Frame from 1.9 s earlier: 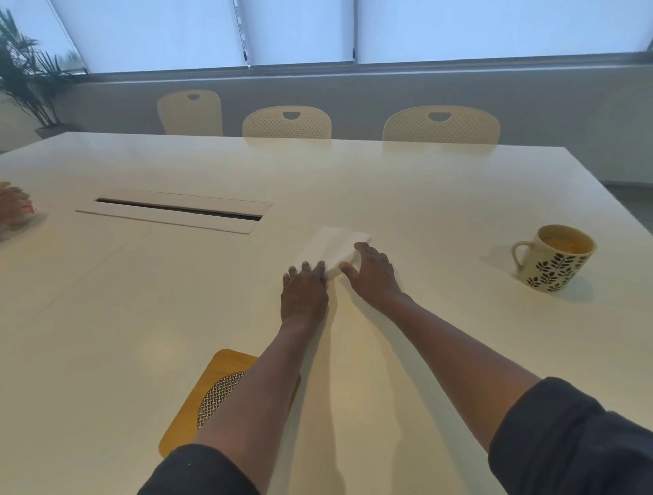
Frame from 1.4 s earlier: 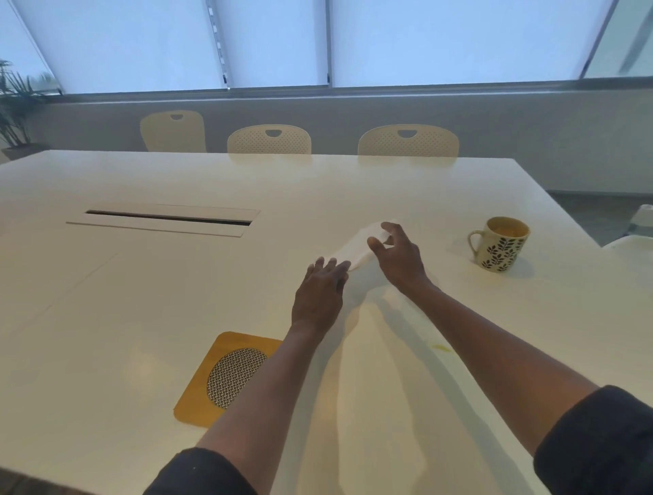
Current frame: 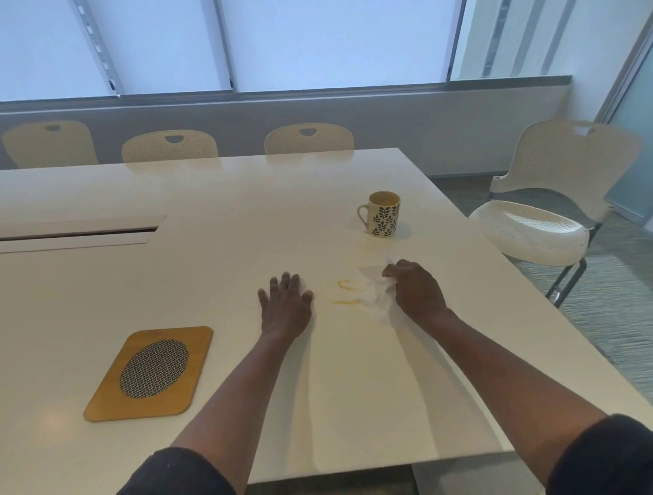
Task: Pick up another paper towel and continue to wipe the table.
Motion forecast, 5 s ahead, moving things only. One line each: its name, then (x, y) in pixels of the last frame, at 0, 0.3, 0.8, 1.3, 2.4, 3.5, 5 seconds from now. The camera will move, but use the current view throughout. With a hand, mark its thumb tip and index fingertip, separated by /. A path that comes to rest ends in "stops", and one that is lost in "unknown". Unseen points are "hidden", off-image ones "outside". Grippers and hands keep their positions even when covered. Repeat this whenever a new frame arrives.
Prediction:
white paper towel: (380, 288) (359, 283) (329, 284) (375, 296) (370, 314) (350, 336) outside
left hand: (306, 290)/(294, 275) (297, 288)/(292, 272) (293, 288)/(286, 271) (292, 289)/(286, 273) (292, 291)/(287, 274) (300, 302)/(296, 284) outside
right hand: (402, 285)/(388, 278) (360, 288)/(371, 275) (328, 307)/(317, 280) (382, 302)/(384, 284) (373, 314)/(357, 301) (360, 336)/(344, 320) outside

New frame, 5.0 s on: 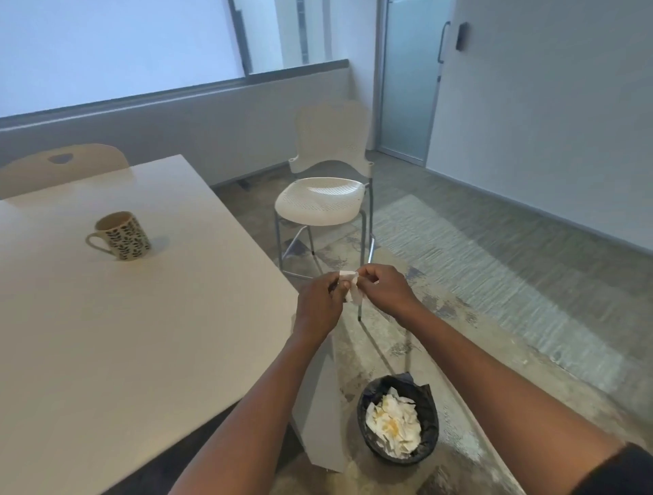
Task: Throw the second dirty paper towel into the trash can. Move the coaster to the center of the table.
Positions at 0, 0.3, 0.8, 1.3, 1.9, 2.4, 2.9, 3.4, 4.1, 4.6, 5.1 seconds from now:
white paper towel: (350, 283) (395, 303) (421, 341) (411, 366) (402, 380) hidden hidden hidden hidden hidden hidden
left hand: (344, 283)/(350, 286) (392, 290)/(393, 288) (405, 336)/(415, 324) (389, 359)/(397, 347) (380, 351)/(385, 341) (389, 308)/(382, 286) (329, 256)/(323, 230) (187, 286)/(174, 259) outside outside outside
right hand: (356, 277)/(354, 286) (393, 284)/(396, 290) (434, 337)/(424, 332) (420, 376)/(415, 363) (416, 370)/(414, 360) (406, 299)/(410, 291) (357, 233)/(360, 224) (209, 258)/(209, 246) outside outside outside

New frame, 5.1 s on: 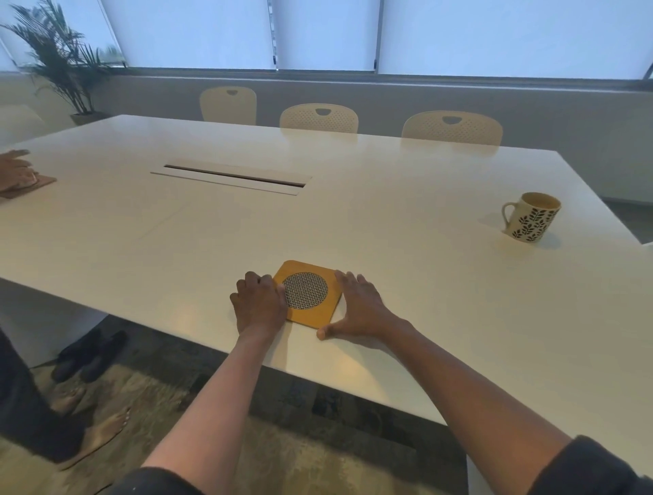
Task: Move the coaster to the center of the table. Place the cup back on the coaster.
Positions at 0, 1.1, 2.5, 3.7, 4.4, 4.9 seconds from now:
square wooden coaster with mesh center: (305, 292) (411, 288) (456, 293) (461, 301) stops
left hand: (277, 282)/(267, 283) (379, 279)/(386, 283) (439, 288)/(436, 289) (495, 213)/(494, 202) (499, 213)/(504, 214) (494, 215)/(498, 215)
right hand: (317, 335)/(339, 271) (450, 335)/(461, 267) (515, 338)/(509, 273) (526, 231)/(549, 210) (523, 226)/(546, 208) (518, 229)/(541, 212)

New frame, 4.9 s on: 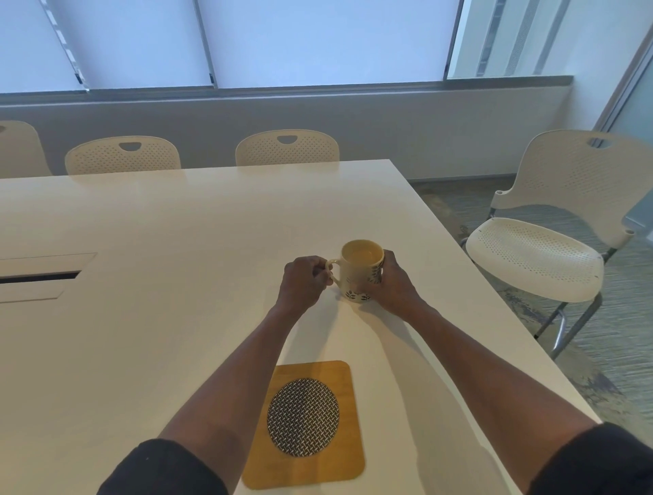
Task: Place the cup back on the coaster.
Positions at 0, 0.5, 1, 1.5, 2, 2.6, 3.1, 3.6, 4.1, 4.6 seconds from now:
leaf-patterned mug: (360, 270) (343, 301) (326, 355) (306, 391) (302, 406) (298, 405) (300, 403) (299, 402) (301, 409) (303, 421)
left hand: (324, 273)/(328, 271) (301, 307)/(305, 302) (276, 367)/(281, 357) (249, 408)/(256, 398) (245, 419)/(255, 409) (245, 414)/(255, 404) (249, 410)/(259, 401) (255, 425)/(260, 396) (253, 454)/(236, 403) (259, 448)/(250, 387)
right hand: (352, 286)/(372, 256) (330, 325)/(354, 283) (311, 393)/(338, 328) (287, 445)/(317, 358) (286, 461)/(318, 376) (297, 452)/(312, 375) (297, 454)/(315, 378) (304, 451)/(319, 382) (322, 449)/(337, 374) (319, 435)/(329, 369)

